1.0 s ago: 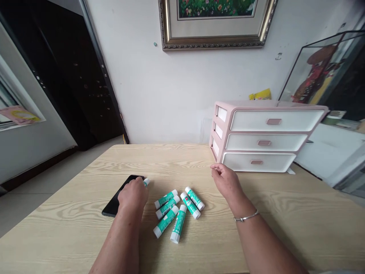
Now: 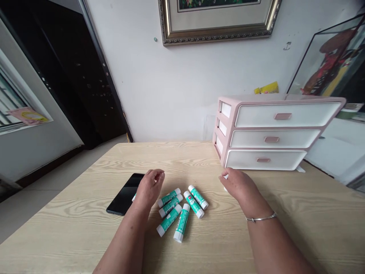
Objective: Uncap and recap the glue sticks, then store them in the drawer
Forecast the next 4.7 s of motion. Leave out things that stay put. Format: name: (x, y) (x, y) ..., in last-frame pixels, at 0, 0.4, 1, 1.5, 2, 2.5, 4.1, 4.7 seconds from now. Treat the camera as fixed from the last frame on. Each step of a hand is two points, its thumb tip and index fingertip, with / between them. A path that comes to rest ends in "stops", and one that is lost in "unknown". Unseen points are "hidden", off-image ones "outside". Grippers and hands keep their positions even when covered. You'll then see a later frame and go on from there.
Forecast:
green and white glue stick: (169, 197) (169, 197) (169, 197) (169, 197) (171, 193) (171, 183) (178, 189) (161, 186)
small white cap: (225, 177) (225, 180) (224, 180) (220, 183) (212, 183) (196, 180) (186, 185) (164, 176)
left hand: (163, 173)/(164, 172) (141, 163)/(164, 160) (143, 163)/(165, 162) (170, 191)/(172, 190) (170, 197)/(170, 195) (174, 185)/(173, 187) (188, 191)/(189, 187) (164, 171)/(166, 188)
right hand: (223, 177)/(223, 177) (224, 182)/(224, 179) (224, 183)/(222, 178) (223, 186)/(217, 182) (212, 184)/(207, 179) (196, 182)/(194, 175) (189, 188)/(185, 175) (197, 179)/(195, 175)

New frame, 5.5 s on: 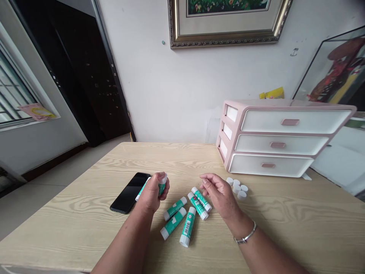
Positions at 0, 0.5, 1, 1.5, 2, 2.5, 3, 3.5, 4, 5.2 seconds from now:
green and white glue stick: (161, 187) (164, 178) (156, 185) (155, 184) (157, 189) stops
green and white glue stick: (175, 209) (175, 209) (175, 209) (175, 209) (175, 209) (177, 205) (178, 189) (183, 189) stops
small white cap: (164, 178) (169, 173) (158, 181) stops
small white cap: (229, 181) (229, 181) (229, 181) (229, 180) (229, 180) (224, 181) (202, 178) (195, 182) (192, 184) (188, 186)
left hand: (164, 173)/(164, 187) (170, 178)/(166, 185) (156, 187)/(153, 185) (151, 188)/(151, 186) (177, 190)/(172, 195) (180, 208)/(175, 206) (182, 190)/(179, 195) (185, 191)/(186, 191) (185, 191)/(185, 191) (186, 195)/(189, 195)
right hand: (203, 178)/(200, 178) (204, 178)/(200, 178) (208, 175)/(204, 175) (229, 168)/(226, 166) (230, 180)/(228, 175) (228, 182)/(223, 180) (202, 179)/(201, 175) (196, 183)/(194, 177) (194, 186)/(192, 179) (190, 192)/(187, 181)

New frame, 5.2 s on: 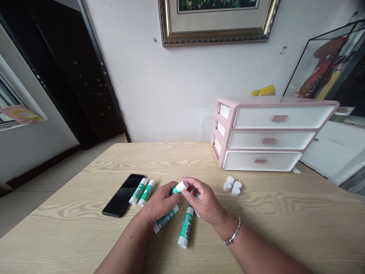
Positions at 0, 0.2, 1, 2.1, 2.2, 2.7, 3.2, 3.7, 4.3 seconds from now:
green and white glue stick: (175, 190) (174, 188) (160, 189) (156, 187) stops
green and white glue stick: (166, 218) (166, 218) (166, 218) (166, 218) (166, 218) (166, 218) (166, 218) (166, 211) (171, 194)
small white cap: (182, 186) (178, 184) (163, 181) (159, 183) stops
small white cap: (227, 186) (227, 186) (227, 186) (227, 186) (227, 186) (227, 186) (225, 180) (221, 183) (199, 177)
left hand: (181, 194)/(184, 194) (178, 184)/(174, 198) (163, 178)/(162, 192) (157, 189)/(154, 190) (155, 190)/(154, 190) (171, 192)/(165, 199) (176, 208)/(169, 208) (172, 216)/(171, 212) (177, 187)/(178, 189)
right hand: (184, 191)/(181, 180) (188, 187)/(188, 174) (194, 180)/(191, 178) (209, 169)/(207, 168) (212, 168)/(210, 167) (227, 174)/(227, 172) (226, 182)/(225, 178) (226, 184)/(222, 182) (198, 178)/(196, 172)

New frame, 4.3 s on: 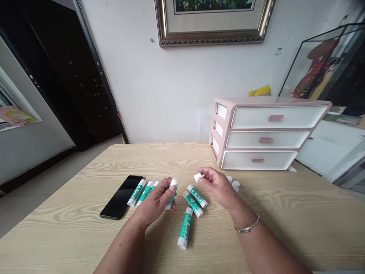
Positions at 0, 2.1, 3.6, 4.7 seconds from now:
green and white glue stick: (171, 195) (156, 194) (161, 192) (157, 192)
small white cap: (198, 177) (158, 183) (164, 187) (160, 186)
small white cap: (229, 179) (229, 179) hidden (221, 178)
left hand: (176, 188)/(177, 190) (157, 178)/(159, 197) (163, 192)/(159, 194) (190, 210)/(181, 213)
right hand: (197, 178)/(195, 172) (191, 185)/(189, 183) (208, 172)/(205, 168) (222, 178)/(218, 175)

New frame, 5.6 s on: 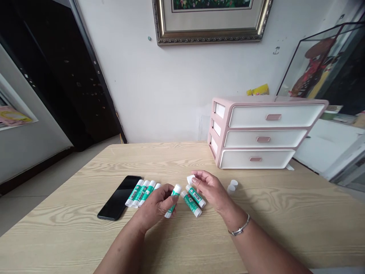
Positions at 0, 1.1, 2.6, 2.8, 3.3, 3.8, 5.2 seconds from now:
green and white glue stick: (173, 201) (175, 194) (164, 189) (165, 191) (164, 193) (164, 190) (164, 190)
green and white glue stick: (191, 203) (191, 203) (191, 203) (191, 203) (191, 203) (191, 203) (183, 191)
small white cap: (191, 179) (181, 188) (169, 184) (170, 185) (167, 188) stops
small white cap: (234, 183) (234, 183) hidden hidden hidden hidden (194, 181)
left hand: (179, 195)/(178, 199) (176, 196)/(179, 200) (173, 183)/(166, 197) (170, 188)/(163, 198) (164, 193)/(160, 197) (187, 204)/(189, 191) (178, 191)/(182, 190)
right hand: (191, 178)/(190, 174) (183, 190)/(180, 183) (209, 170)/(205, 167) (224, 167)/(222, 165) (230, 178)/(230, 173) (220, 182)/(211, 176) (196, 175)/(195, 169)

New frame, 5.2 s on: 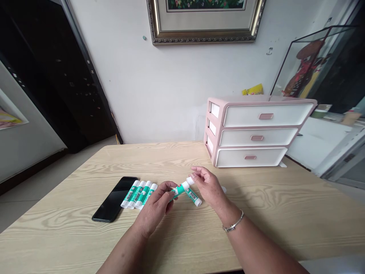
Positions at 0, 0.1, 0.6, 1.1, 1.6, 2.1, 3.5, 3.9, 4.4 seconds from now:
green and white glue stick: (179, 190) (179, 190) (180, 192) (176, 192) (163, 197) (160, 198) (168, 189) hidden hidden
green and white glue stick: (193, 196) (193, 196) (193, 196) (193, 196) (193, 196) (193, 196) (186, 187) (179, 188) (173, 192)
small white cap: (190, 180) (191, 180) (186, 186) (181, 188) (167, 188) (163, 190) (169, 187) hidden hidden
left hand: (174, 191)/(178, 190) (173, 190)/(178, 190) (179, 194)/(181, 189) (178, 197)/(181, 190) (167, 183)/(164, 204) (163, 187)/(160, 205) (181, 195)/(181, 202) (186, 199)/(184, 186) (180, 192)/(177, 197)
right hand: (192, 174)/(191, 169) (192, 174)/(191, 169) (186, 180)/(186, 172) (185, 182)/(181, 175) (193, 175)/(191, 174) (192, 179)/(188, 176) (184, 190)/(184, 173) (179, 190)/(177, 174) (212, 174)/(214, 172)

